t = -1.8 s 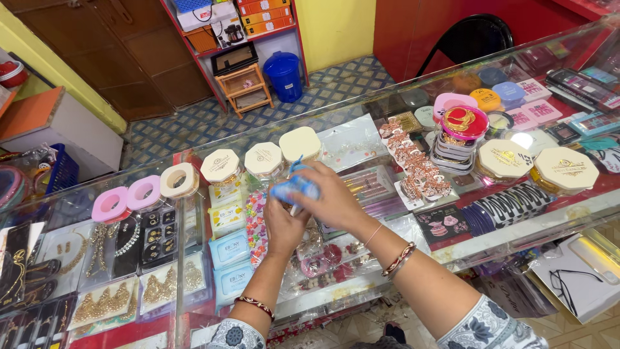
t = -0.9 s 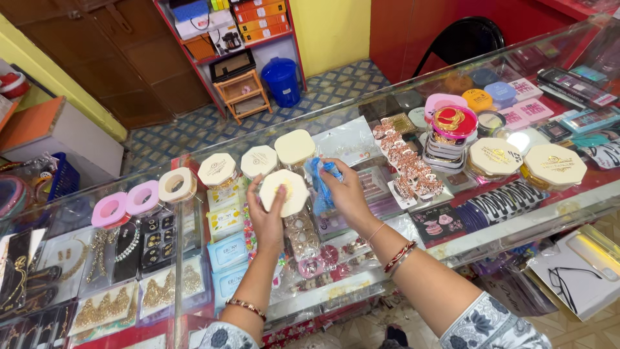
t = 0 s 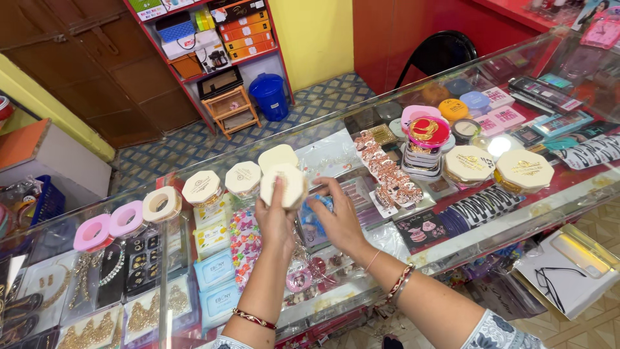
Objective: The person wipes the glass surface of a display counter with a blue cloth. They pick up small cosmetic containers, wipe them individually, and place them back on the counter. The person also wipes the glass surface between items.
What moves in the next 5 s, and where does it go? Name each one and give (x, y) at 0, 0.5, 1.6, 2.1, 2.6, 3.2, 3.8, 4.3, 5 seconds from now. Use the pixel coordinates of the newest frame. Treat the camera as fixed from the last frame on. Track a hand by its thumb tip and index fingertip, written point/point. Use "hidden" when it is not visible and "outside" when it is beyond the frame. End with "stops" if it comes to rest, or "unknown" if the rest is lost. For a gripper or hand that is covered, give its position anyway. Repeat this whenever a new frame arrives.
blue cloth: (315, 210) (330, 203) (316, 161) (319, 236) (430, 178) (530, 152) (552, 104) (396, 163) (292, 199)
small cream-lidded octagonal container: (284, 187) (333, 169) (317, 151) stops
cream octagonal container with black-marked sticker: (469, 167) (469, 167) (469, 167) (469, 167) (469, 167) (474, 163) (495, 147) (334, 216) (300, 226)
left hand: (275, 182)/(273, 182) (301, 179)/(291, 155) (278, 191)/(283, 164) (275, 189)/(284, 166) (394, 182)/(402, 156) (484, 189)/(487, 143) (507, 178)/(501, 110) (355, 233)/(316, 183) (327, 237)/(259, 202)
right hand: (312, 201)/(315, 187) (338, 175)/(355, 167) (315, 160)/(325, 151) (336, 238)/(324, 247) (436, 193)/(431, 161) (536, 164)/(532, 142) (549, 115)/(554, 94) (399, 169)/(390, 151) (296, 206)/(293, 196)

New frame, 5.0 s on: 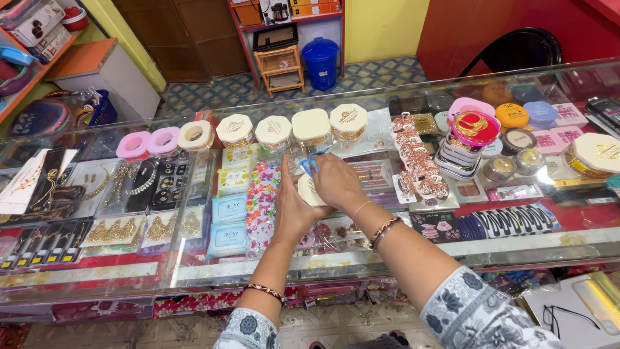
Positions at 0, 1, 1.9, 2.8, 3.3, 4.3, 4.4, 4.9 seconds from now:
blue cloth: (311, 163) (319, 171) (324, 167) (332, 174) (332, 184) (306, 179) (301, 183) (328, 192)
left hand: (334, 208)/(279, 155) (336, 207)/(300, 152) (326, 199)/(314, 180) (322, 200)/(312, 182) (321, 200)/(312, 185) (313, 191)/(302, 173) (310, 187)/(305, 177) (318, 196)/(305, 177)
right hand: (313, 171)/(314, 160) (310, 178)/(325, 166) (320, 160)/(324, 170) (328, 164)/(328, 163) (334, 169)/(333, 177) (311, 199)/(302, 175) (307, 203)/(296, 178) (324, 196)/(320, 165)

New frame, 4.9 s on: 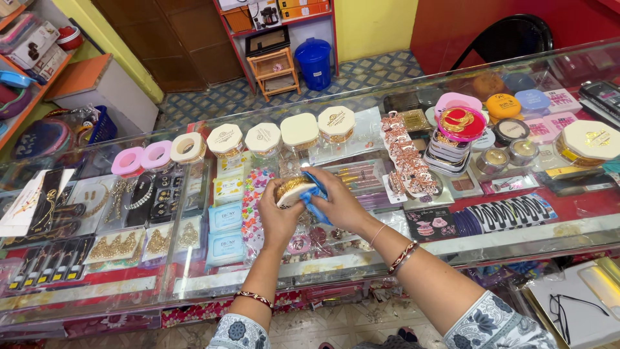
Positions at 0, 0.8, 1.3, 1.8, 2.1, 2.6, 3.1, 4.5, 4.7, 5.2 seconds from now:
blue cloth: (314, 196) (300, 174) (303, 191) (299, 177) (298, 192) (299, 179) (296, 180) (299, 165) (297, 168) (288, 176)
cream octagonal container with black-marked sticker: (294, 191) (296, 193) (295, 188) (292, 191) (292, 190) (291, 189) (290, 189) hidden hidden (279, 162)
left hand: (305, 201)/(290, 183) (315, 208)/(269, 164) (311, 210)/(263, 164) (306, 203)/(260, 166) (305, 207)/(260, 166) (303, 198)/(258, 164) (301, 198)/(257, 164) (293, 188)/(255, 140) (292, 183)/(252, 141) (295, 182)/(252, 140)
right hand: (310, 200)/(303, 170) (297, 186)/(300, 156) (314, 211)/(301, 189) (301, 198)/(294, 165) (307, 212)/(291, 188) (295, 195)/(297, 165) (293, 198)/(293, 168) (291, 188)/(275, 158) (290, 188)/(270, 160) (294, 189)/(281, 176)

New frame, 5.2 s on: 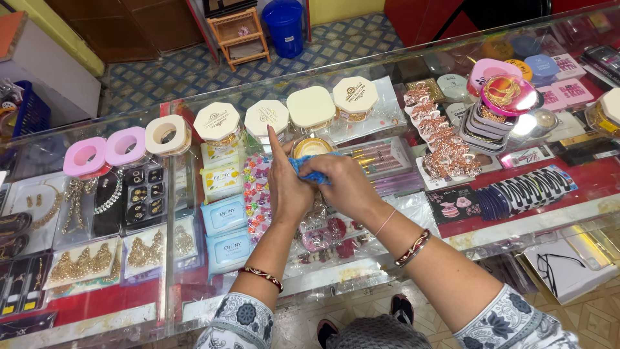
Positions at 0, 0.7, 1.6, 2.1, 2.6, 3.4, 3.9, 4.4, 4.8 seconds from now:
blue cloth: (310, 169) (322, 158) (328, 161) (347, 190) (395, 192) (430, 180) outside outside outside
cream octagonal container with black-marked sticker: (310, 155) (311, 152) (311, 155) (318, 158) (363, 156) (379, 138) (380, 144) stops
large cream-lidded octagonal container: (606, 111) (606, 111) (606, 111) (606, 111) (606, 111) (606, 111) (606, 111) (609, 124) (617, 121)
left hand: (315, 174)/(263, 127) (308, 172)/(263, 124) (316, 178)/(282, 127) (332, 172)/(300, 139) (347, 124)/(345, 159) (375, 128)/(349, 126) (566, 125)/(560, 103) outside outside
right hand: (318, 183)/(302, 169) (316, 182)/(293, 158) (315, 177)/(333, 137) (353, 210)/(342, 178) (388, 210)/(384, 180) (430, 198)/(421, 167) outside outside outside

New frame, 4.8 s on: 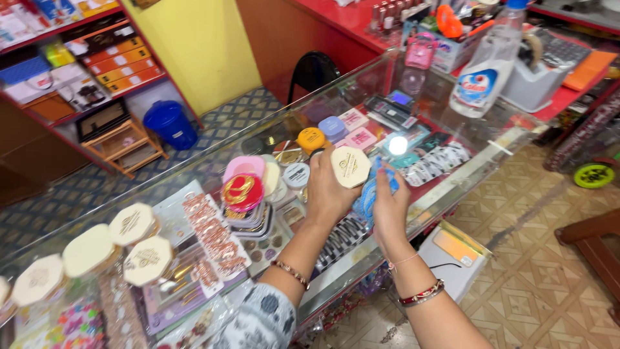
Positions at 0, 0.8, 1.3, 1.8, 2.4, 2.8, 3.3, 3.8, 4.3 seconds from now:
blue cloth: (372, 190) (130, 296) (65, 327) (78, 323) (103, 305) (100, 324) (99, 312) (85, 312) (74, 306)
large cream-lidded octagonal container: (350, 167) (100, 314) (91, 331) (89, 328) (101, 317) (108, 310) (99, 319) (88, 329) (96, 324)
left hand: (362, 183)/(333, 146) (137, 317)/(42, 312) (115, 343)/(35, 323) (120, 338)/(19, 329) (119, 334)/(26, 325) (96, 333)/(25, 326) (115, 336)/(21, 329) (109, 335)/(26, 326) (113, 334)/(67, 317)
right hand: (382, 169)/(377, 162) (131, 269)/(122, 266) (39, 335)/(55, 306) (73, 325)/(73, 296) (55, 323)/(83, 302) outside/(60, 337) (65, 335)/(70, 321) (72, 332)/(87, 302) (74, 324)/(77, 306)

